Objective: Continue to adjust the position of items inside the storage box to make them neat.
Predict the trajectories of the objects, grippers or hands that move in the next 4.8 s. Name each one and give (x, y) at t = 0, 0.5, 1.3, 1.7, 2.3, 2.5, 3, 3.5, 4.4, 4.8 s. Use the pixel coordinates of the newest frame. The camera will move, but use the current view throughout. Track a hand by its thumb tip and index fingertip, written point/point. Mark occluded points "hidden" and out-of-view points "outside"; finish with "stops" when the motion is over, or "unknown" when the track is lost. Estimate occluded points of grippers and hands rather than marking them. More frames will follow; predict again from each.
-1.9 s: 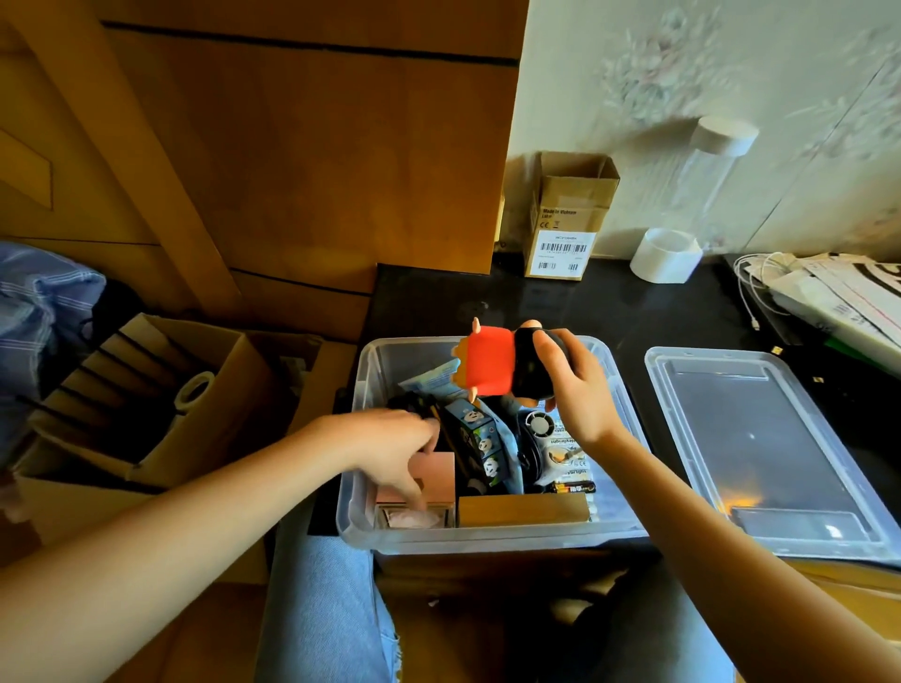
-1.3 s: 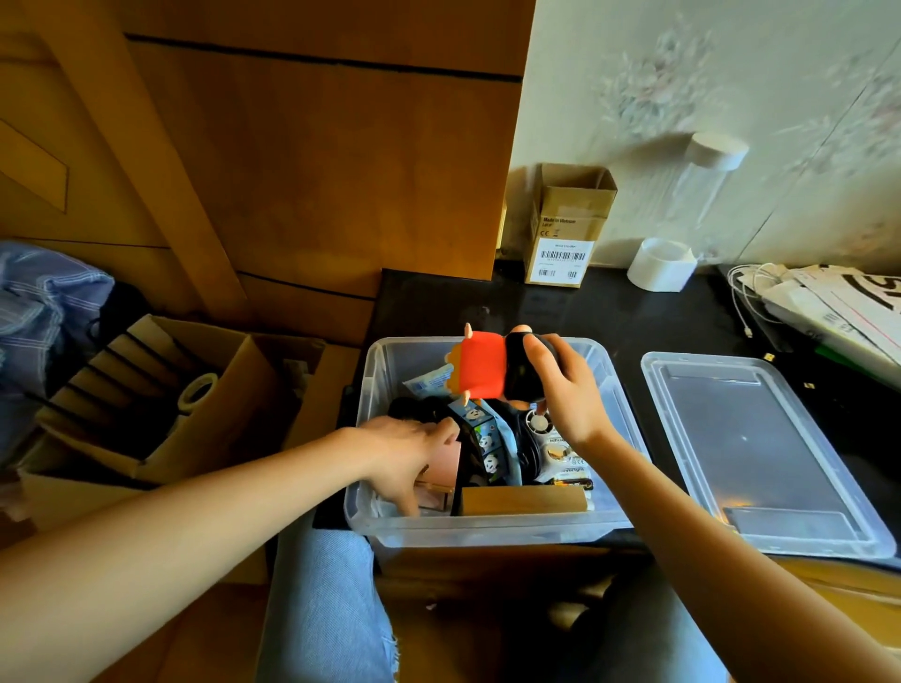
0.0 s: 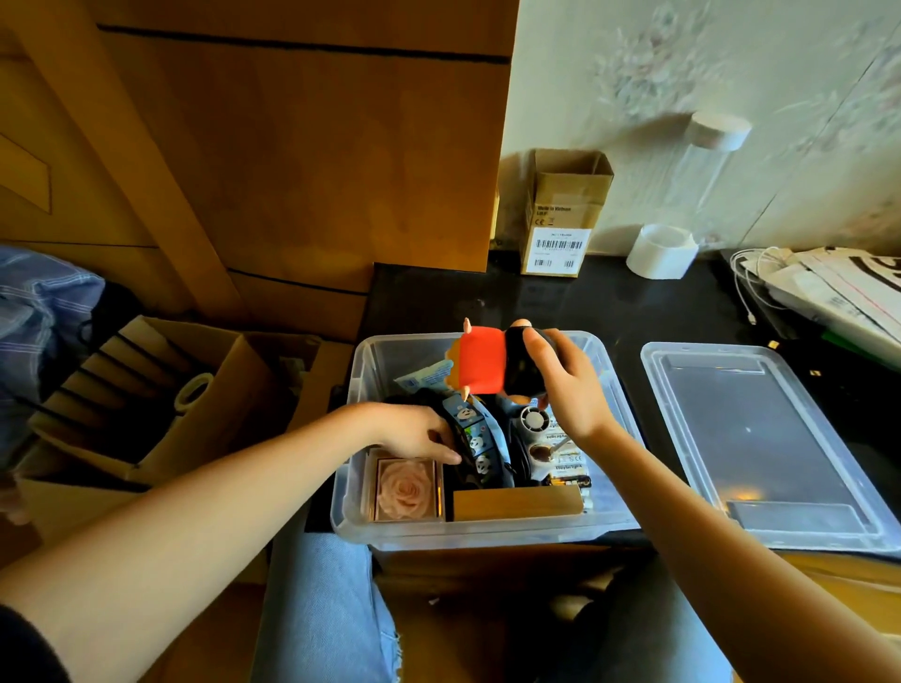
cartoon boy figurine with red shirt: (503, 360) (507, 361) (540, 362) (503, 355) (472, 422) (468, 460) (468, 460) (468, 460) (468, 460) (477, 434)
green panda puzzle cube: hidden hidden hidden (428, 406) (425, 425) (411, 398) (420, 422) (410, 459) (406, 483) (406, 483)
blue wet wipes packet: (425, 376) (425, 376) (425, 376) (425, 376) (425, 376) (425, 376) (425, 376) (425, 376) (438, 377) (454, 390)
left hand: (461, 457)/(453, 457) (448, 437)/(445, 434) (451, 422)/(481, 399) (433, 394)/(413, 393) (425, 401)/(434, 392) (399, 364)/(432, 362) (425, 388)/(434, 384) (431, 425)/(438, 413) (413, 371)/(426, 371) (442, 381)/(442, 379)
right hand: (526, 331)/(516, 352) (537, 328)/(525, 346) (573, 340)/(565, 343) (533, 333)/(530, 339) (492, 370)/(487, 352) (474, 348)/(443, 342) (457, 387)/(446, 381) (455, 420)/(434, 417) (486, 405)/(490, 401) (473, 473)/(494, 415)

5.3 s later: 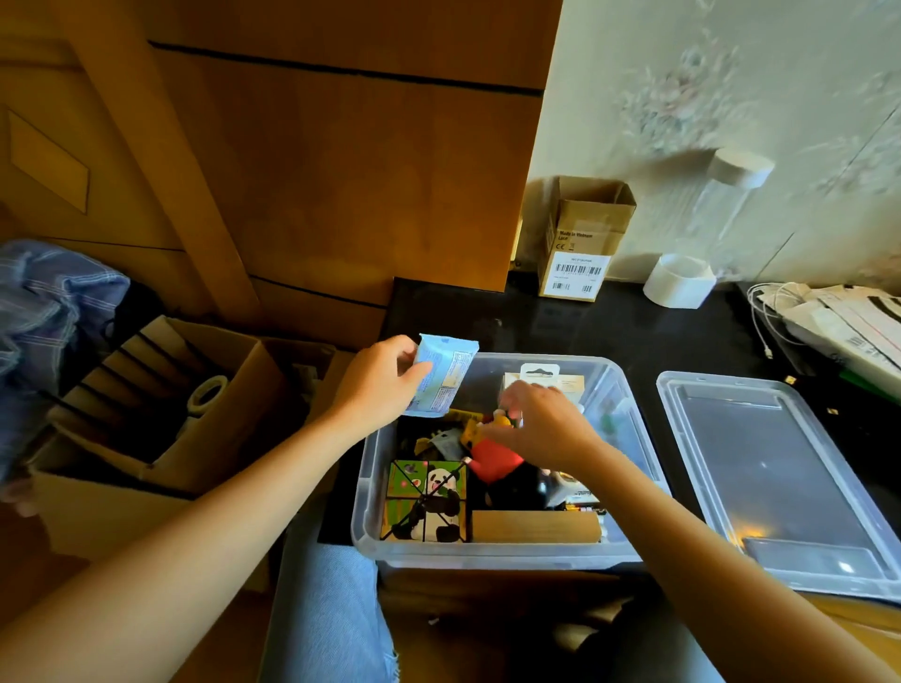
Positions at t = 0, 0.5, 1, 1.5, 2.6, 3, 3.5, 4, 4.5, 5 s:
blue wet wipes packet: (441, 376) (406, 368) (406, 374) hidden (397, 372) (388, 344) (446, 378) (429, 389) (413, 357) (407, 358)
blue wet wipes packet: hidden hidden (488, 375) (471, 392) (392, 371) (385, 343) (445, 379) (431, 389) (412, 356) (405, 356)
black coil with yellow label: hidden hidden hidden hidden (410, 440) (454, 391) (567, 448) (602, 465) stops
yellow utility knife: hidden hidden hidden hidden hidden hidden hidden hidden (429, 444) (446, 429)
left hand: (425, 359)/(421, 364) (385, 345)/(404, 346) (390, 319)/(441, 341) (478, 357)/(501, 372) (400, 357)/(381, 334) (393, 329)/(374, 313) (436, 388)/(429, 353) (426, 377)/(414, 345) (410, 353)/(401, 322) (403, 350)/(387, 320)
right hand: (478, 421)/(496, 398) (449, 435)/(457, 426) (517, 363)/(506, 370) (501, 367)/(495, 379) (420, 458)/(396, 439) (449, 406)/(452, 380) (546, 453)/(547, 437) (562, 436)/(600, 441) (431, 438)/(438, 426) (440, 427)/(447, 417)

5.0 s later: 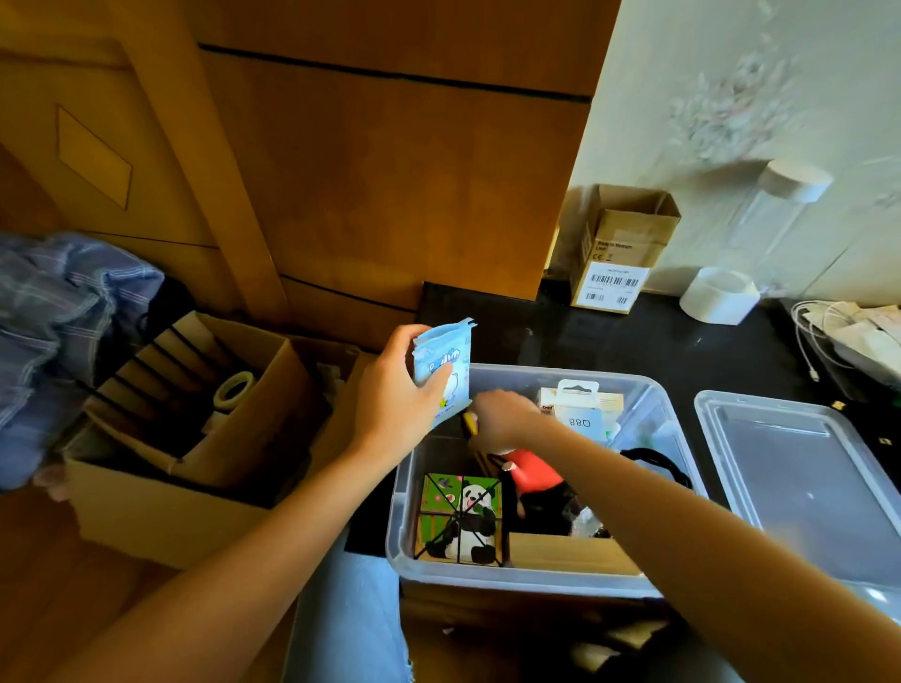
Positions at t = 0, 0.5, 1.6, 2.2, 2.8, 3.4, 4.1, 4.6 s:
cartoon boy figurine with red shirt: (536, 480) (536, 480) (536, 480) (536, 480) (536, 480) (536, 480) (545, 471) (530, 426)
blue wet wipes packet: (445, 369) (487, 407) (463, 454) (476, 447) (470, 462) (471, 437) hidden hidden
blue wet wipes packet: (445, 369) (491, 408) (470, 456) (483, 448) (479, 463) (478, 438) (468, 464) (468, 464)
yellow utility knife: (479, 442) (553, 398) (606, 418) (610, 422) (638, 436) (642, 453) (643, 480) (623, 512)
left hand: (444, 362)/(428, 331) (470, 410)/(490, 378) (449, 439)/(449, 427) (451, 437)/(462, 429) (464, 447)/(478, 453) (458, 454)/(464, 455) (527, 449)/(521, 452) (498, 377)/(500, 403)
right hand: (473, 440)/(481, 430) (545, 389)/(559, 390) (573, 401)/(569, 396) (577, 407)/(573, 404) (598, 401)/(601, 422) (598, 416)/(603, 439) (595, 432)/(600, 458) (561, 463)/(573, 364)

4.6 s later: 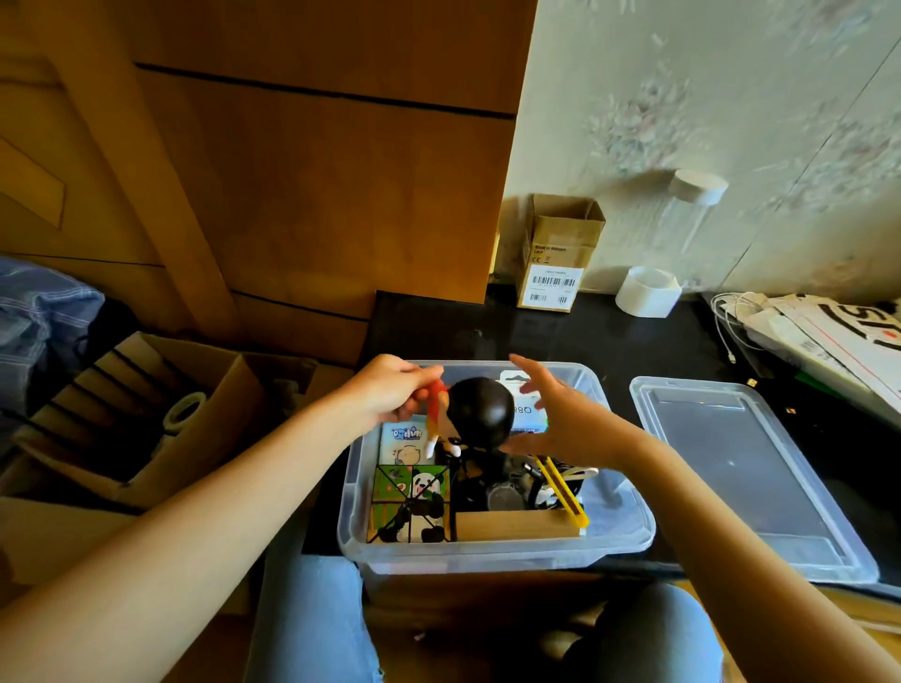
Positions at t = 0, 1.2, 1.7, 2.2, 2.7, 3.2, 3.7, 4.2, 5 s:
cartoon boy figurine with red shirt: (472, 413) (393, 423) (398, 423) (397, 421) (389, 419) (396, 424) (440, 417) stops
yellow tube with red cap: hidden hidden (450, 431) (460, 424) (469, 416) (479, 408) (535, 416) (561, 423) (559, 433)
coiled black USB cable: hidden hidden hidden hidden hidden (474, 480) (474, 480) (493, 475) (482, 471)
left hand: (440, 370)/(442, 393) (395, 399)/(414, 378) (412, 405)/(434, 384) (418, 407)/(434, 386) (417, 405)/(435, 387) (428, 400)/(436, 383) (466, 404)/(477, 400) (483, 479)/(469, 465) (483, 453)/(489, 428)
right hand: (500, 444)/(507, 353) (439, 425)/(447, 390) (473, 404)/(464, 396) (452, 441)/(451, 434) (454, 442)/(454, 432) (489, 406)/(496, 422) (530, 400)/(530, 415) (554, 409)/(554, 417) (556, 444)/(566, 454)

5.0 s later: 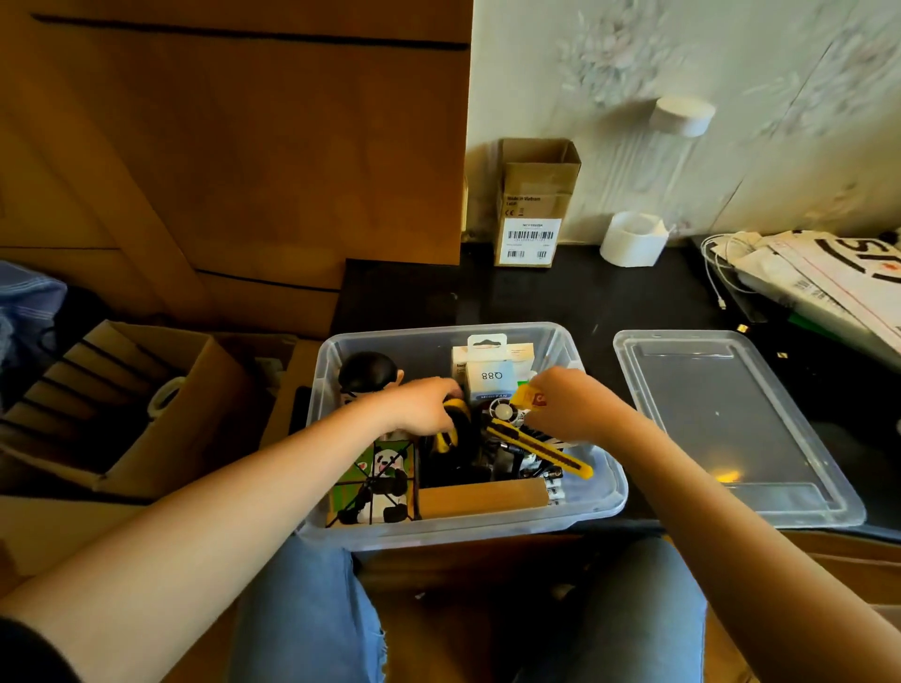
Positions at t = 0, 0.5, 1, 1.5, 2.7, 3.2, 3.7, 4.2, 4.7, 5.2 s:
yellow tube with red cap: (528, 397) (530, 378) hidden hidden hidden (528, 395) stops
coiled black USB cable: (453, 441) (454, 447) (446, 409) (416, 383) (383, 378) (349, 369) (388, 361) (432, 411) (443, 415) (450, 396)
round yellow tape measure: (452, 421) (457, 439) (464, 461) (464, 461) (464, 461) (468, 431) (473, 399) (517, 413) (518, 413) (531, 408)
left hand: (453, 423)/(461, 395) (467, 434)/(451, 441) (455, 385)/(457, 400) (436, 358)/(440, 365) (417, 354)/(428, 354) (396, 337)/(404, 341) (413, 329)/(418, 337) (453, 384)/(457, 392) (441, 384)/(435, 407) (448, 405)/(439, 390)
right hand: (526, 408)/(536, 419) (531, 392)/(528, 393) (547, 400)/(522, 397) (530, 429)/(526, 417) (470, 354)/(456, 368) (422, 445)/(422, 416) (467, 431)/(472, 377) (503, 411)/(532, 426) (499, 412)/(523, 417) (525, 406)/(547, 426)

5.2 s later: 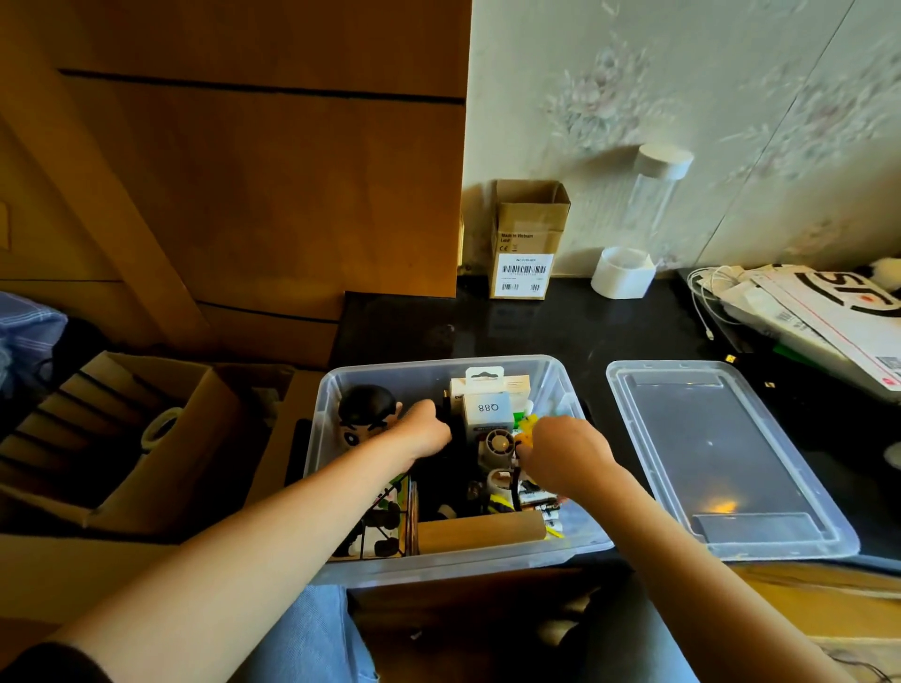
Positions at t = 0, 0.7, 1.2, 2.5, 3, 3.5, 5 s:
coiled black USB cable: (449, 430) (429, 445) (406, 442) (406, 442) (406, 442) (406, 442) hidden
round yellow tape measure: (528, 442) (502, 467) (502, 467) (502, 467) (502, 467) (502, 467) hidden
black cable bundle with white band: hidden (445, 508) hidden (416, 410) (437, 410) (439, 410) (445, 414)
small handheld fan with white strap: (498, 459) (498, 459) (498, 459) (498, 459) (498, 459) (491, 462) (457, 469)
left hand: (447, 437)/(437, 422) (423, 435)/(436, 446) (403, 435)/(420, 444) (418, 419)/(414, 423) (439, 419)/(429, 425) (441, 418)/(439, 425) (443, 419)/(426, 429)
right hand: (522, 438)/(544, 458) (495, 426)/(478, 428) (454, 503)/(439, 508) (502, 425)/(497, 427) (539, 478)/(511, 432) (522, 462)/(521, 463) (465, 469)/(467, 475)

